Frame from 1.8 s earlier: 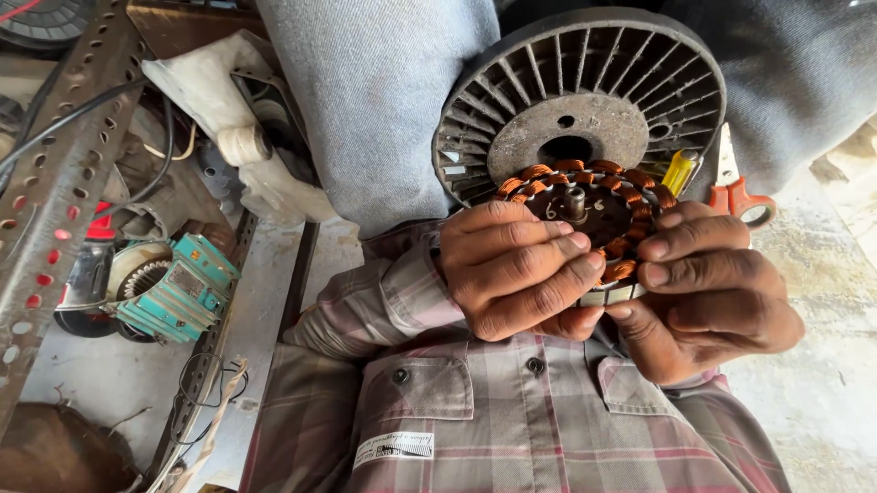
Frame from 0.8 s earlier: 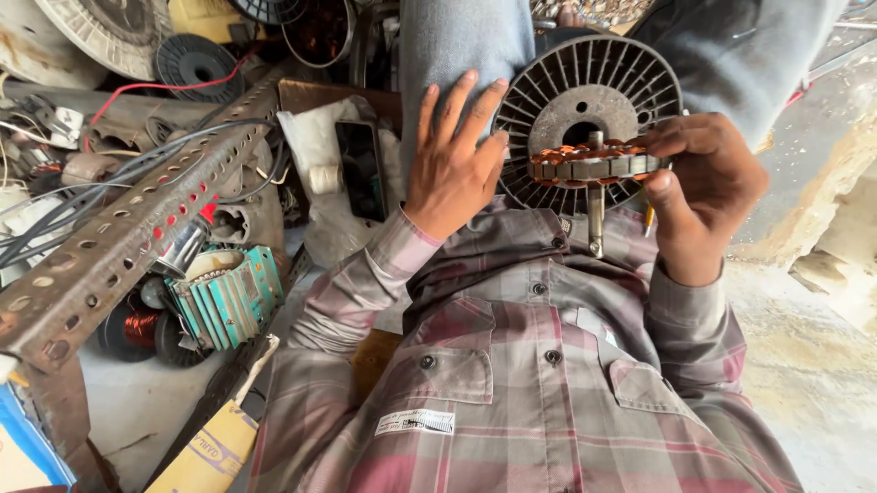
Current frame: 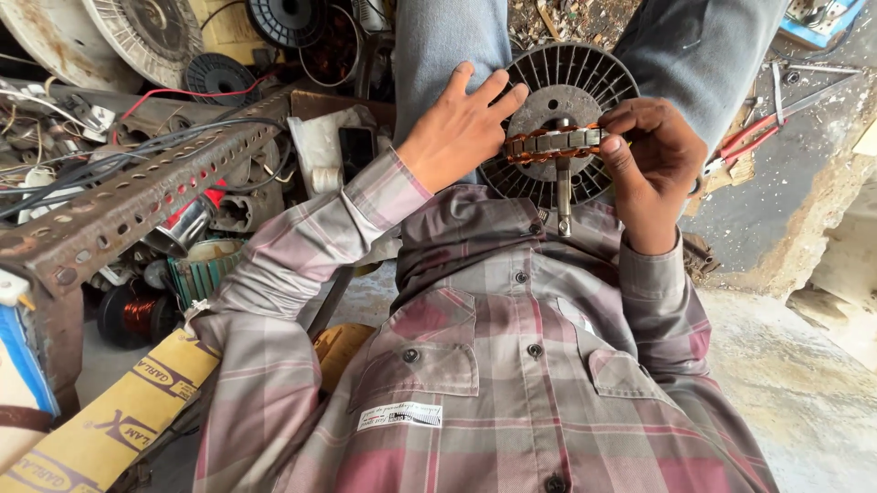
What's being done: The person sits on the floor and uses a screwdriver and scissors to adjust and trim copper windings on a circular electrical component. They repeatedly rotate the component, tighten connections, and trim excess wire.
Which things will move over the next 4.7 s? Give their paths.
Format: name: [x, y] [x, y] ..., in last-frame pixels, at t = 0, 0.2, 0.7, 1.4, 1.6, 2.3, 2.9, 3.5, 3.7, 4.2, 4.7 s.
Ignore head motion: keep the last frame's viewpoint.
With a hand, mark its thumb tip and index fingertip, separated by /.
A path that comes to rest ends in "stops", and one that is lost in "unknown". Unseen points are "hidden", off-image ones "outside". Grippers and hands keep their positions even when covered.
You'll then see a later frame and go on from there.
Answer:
copper-wound fan stator: [559, 144] [565, 140] [565, 142] [563, 141] [564, 143] [569, 147] stops
left hand: [478, 132]/[467, 139] [487, 142]/[476, 146] [490, 116]/[498, 110] [480, 119]/[468, 129] [481, 120]/[469, 128] [581, 247]/[581, 240] [578, 170]/[584, 135] [567, 171]/[579, 144] [568, 174]/[579, 145] [562, 175]/[573, 145] [572, 191]/[572, 161]
right hand: [603, 134]/[614, 128] [593, 138]/[604, 113] [582, 142]/[597, 120] [591, 148]/[603, 119] [605, 149]/[618, 118] [597, 250]/[610, 254] [608, 175]/[606, 177] [600, 176]/[599, 175] [596, 176]/[597, 171] [586, 174]/[586, 167] [586, 196]/[600, 176]

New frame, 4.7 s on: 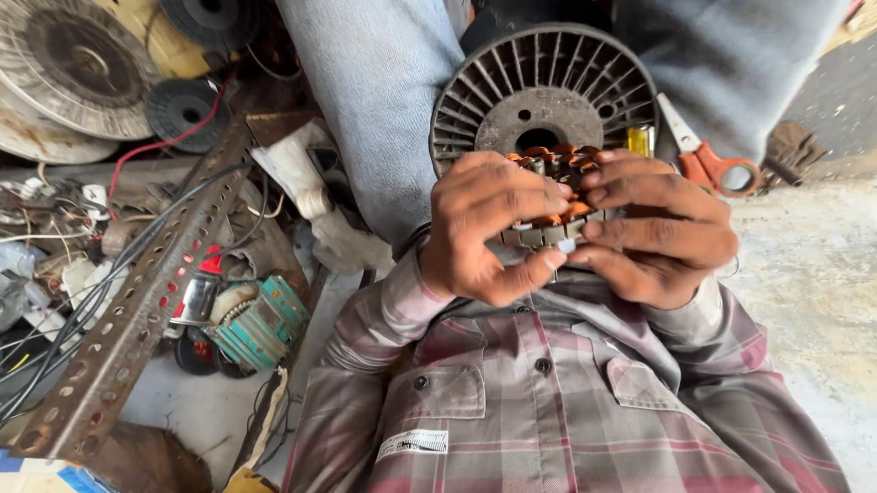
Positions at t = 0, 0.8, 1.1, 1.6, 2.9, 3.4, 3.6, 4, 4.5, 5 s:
copper-wound fan stator: [552, 199] [544, 201] [547, 198] [549, 206] [549, 216] stops
yellow screwdriver: [639, 142] [639, 142] [639, 142] [639, 142] [740, 351] [744, 313] [755, 308] [729, 291] [721, 275] [767, 379]
left hand: [556, 253]/[555, 208] [565, 268]/[566, 233] [573, 262]/[564, 221] [567, 271]/[566, 244] [570, 297]/[564, 277] [575, 291]/[569, 271] [575, 293]/[569, 271] [566, 292]/[569, 273] stops
right hand: [577, 252]/[593, 225] [580, 268]/[602, 261] [581, 255]/[601, 245] [685, 192]/[725, 154] [651, 314]/[651, 307] [694, 322]/[693, 306] [710, 317]/[724, 306] [697, 307]/[741, 278] [697, 298]/[747, 259] [674, 346]/[655, 308]

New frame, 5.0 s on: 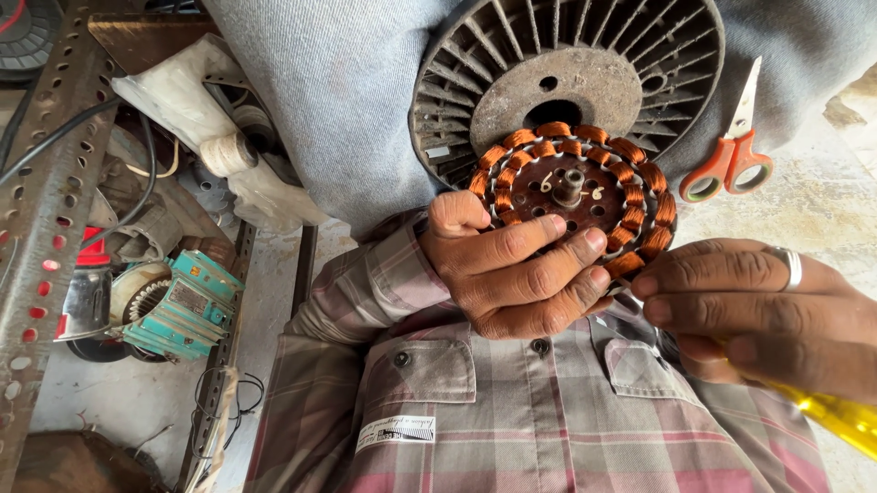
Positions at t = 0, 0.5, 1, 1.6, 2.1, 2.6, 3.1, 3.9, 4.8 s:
copper-wound fan stator: [571, 205] [569, 200] [568, 199] [566, 197] [570, 150] [578, 209] [578, 207] [595, 195] [574, 152]
yellow screwdriver: [795, 397] [803, 309] [805, 322] [862, 282] [632, 111] stops
small white insulation piece: hidden hidden hidden hidden hidden hidden hidden [617, 195] [595, 209]
left hand: [587, 296]/[597, 283] [592, 285]/[595, 274] [598, 289]/[593, 276] [582, 274]/[581, 259] [488, 217]/[503, 172] [447, 100]/[432, 101] [445, 100]/[430, 94] [586, 254]/[576, 221] [572, 207]/[592, 181]
right hand: [673, 331]/[662, 298] [682, 311]/[700, 289] [674, 306]/[682, 296] [765, 238]/[792, 213] [650, 153]/[667, 157] [621, 280]/[686, 177] [697, 271]/[750, 184] [646, 192]/[643, 211] [623, 199]/[611, 217]

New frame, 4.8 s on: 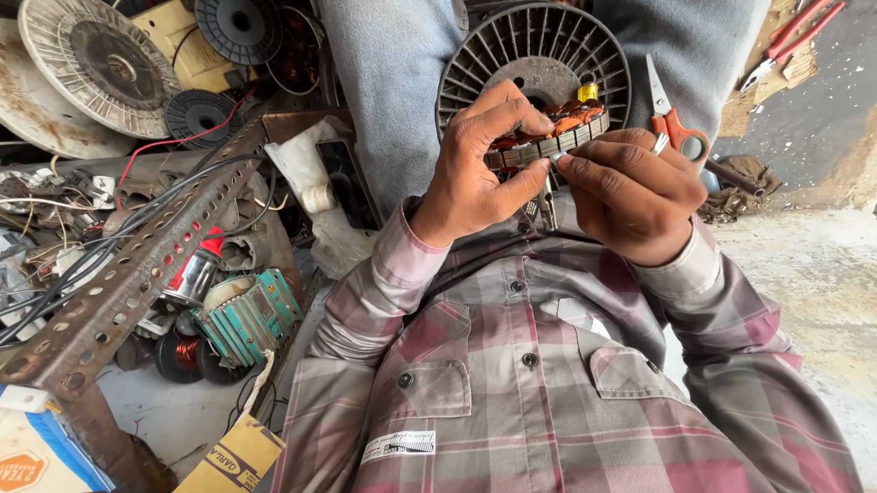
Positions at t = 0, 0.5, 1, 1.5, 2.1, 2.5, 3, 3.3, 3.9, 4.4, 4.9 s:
copper-wound fan stator: [544, 137] [543, 141] [550, 149] [540, 160] [545, 138] [513, 134] [542, 105] [530, 93] [537, 101] stops
yellow screwdriver: [586, 96] [586, 96] [586, 96] [586, 96] [591, 110] [594, 119] [598, 130] [606, 116] stops
small white insulation piece: [556, 159] [555, 163] [555, 184] hidden hidden hidden hidden hidden hidden hidden hidden
left hand: [543, 165]/[545, 129] [540, 168]/[535, 138] [547, 184]/[539, 153] [564, 207]/[557, 178] [551, 209]/[551, 180] [550, 153]/[522, 83] [553, 131]/[528, 76] [539, 112]/[521, 63] [287, 139]/[275, 133] [341, 246]/[336, 243] [355, 235]/[348, 230]
right hand: [580, 156]/[565, 155] [574, 165]/[561, 159] [574, 189]/[585, 175] [575, 220]/[623, 214] [579, 190]/[606, 141] [561, 123]/[547, 83] [610, 144]/[617, 122] [594, 156]/[618, 121] outside [729, 125]/[745, 108] [661, 147]/[668, 128]

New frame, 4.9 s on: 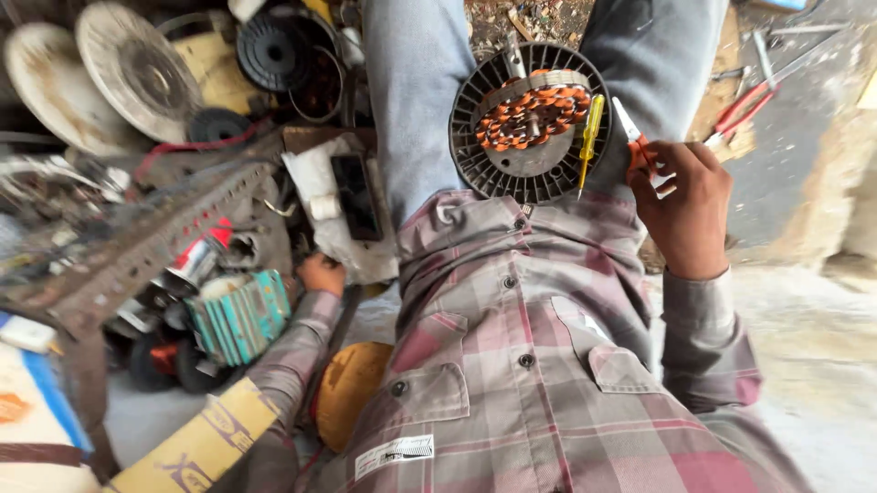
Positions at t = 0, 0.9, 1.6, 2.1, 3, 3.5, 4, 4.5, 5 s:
orange-handled scissors: [639, 147] [640, 146] [656, 173] [619, 194] [619, 214] [580, 246] [574, 247] [572, 245] [574, 235]
small white insulation piece: hidden [345, 237] [538, 191] hidden hidden [562, 190] [549, 193] [552, 190] [547, 184]
left hand: [347, 252]/[340, 247] [352, 237]/[345, 233] [549, 201]/[547, 182] [554, 215]/[572, 201] [562, 211]/[569, 202] [558, 186]/[557, 188] [549, 194]/[544, 201] stops
right hand: [636, 169]/[642, 152] [638, 173]/[651, 148] [647, 196]/[663, 175] [582, 218]/[598, 194] [574, 216]/[605, 194] [560, 278]/[571, 234] [561, 275]/[570, 234] [557, 274]/[566, 239] [561, 261]/[571, 235]

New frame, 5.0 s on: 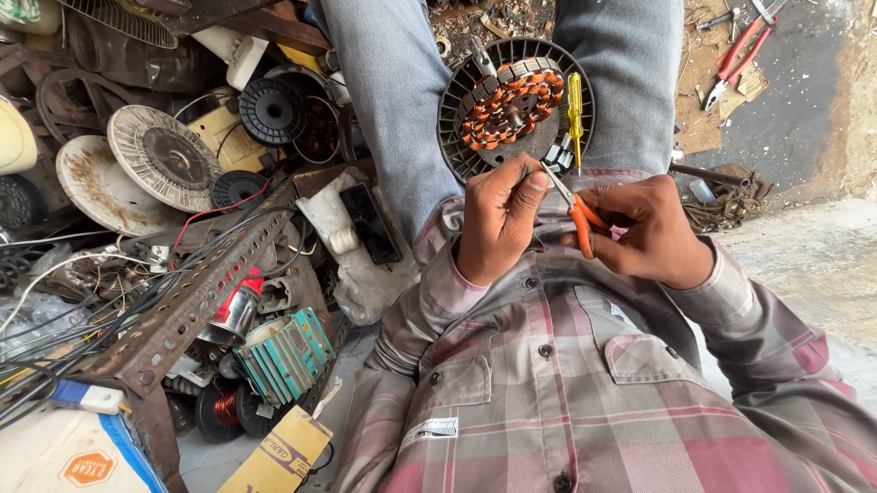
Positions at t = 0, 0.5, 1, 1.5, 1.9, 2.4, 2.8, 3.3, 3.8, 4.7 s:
orange-handled scissors: [577, 211] [557, 152] [575, 145] [586, 148] [588, 152] [609, 153] [577, 178] [553, 211] [562, 211] [575, 135]
small white insulation piece: [537, 167] [498, 163] [469, 159] [469, 159] [469, 159] [469, 159] [469, 159] [469, 159] [469, 159] hidden
small white insulation piece: hidden hidden hidden [558, 157] [558, 165] [561, 175] [546, 171] [522, 165] [517, 165] hidden
left hand: [542, 171]/[544, 185] [468, 171]/[472, 155] [523, 178]/[517, 168] [554, 164]/[554, 154] [556, 176]/[554, 164] [568, 180]/[558, 172] [536, 173]/[534, 182] [517, 163]/[520, 165] [515, 168]/[520, 179] [494, 164]/[481, 162]
right hand: [572, 241]/[577, 212] [554, 159]/[562, 140] [570, 154]/[573, 137] [578, 158]/[583, 140] [567, 166]/[574, 147] [582, 171]/[592, 154] [554, 199]/[566, 166] [535, 244]/[531, 194] [549, 245]/[554, 215] [576, 137]/[582, 113]

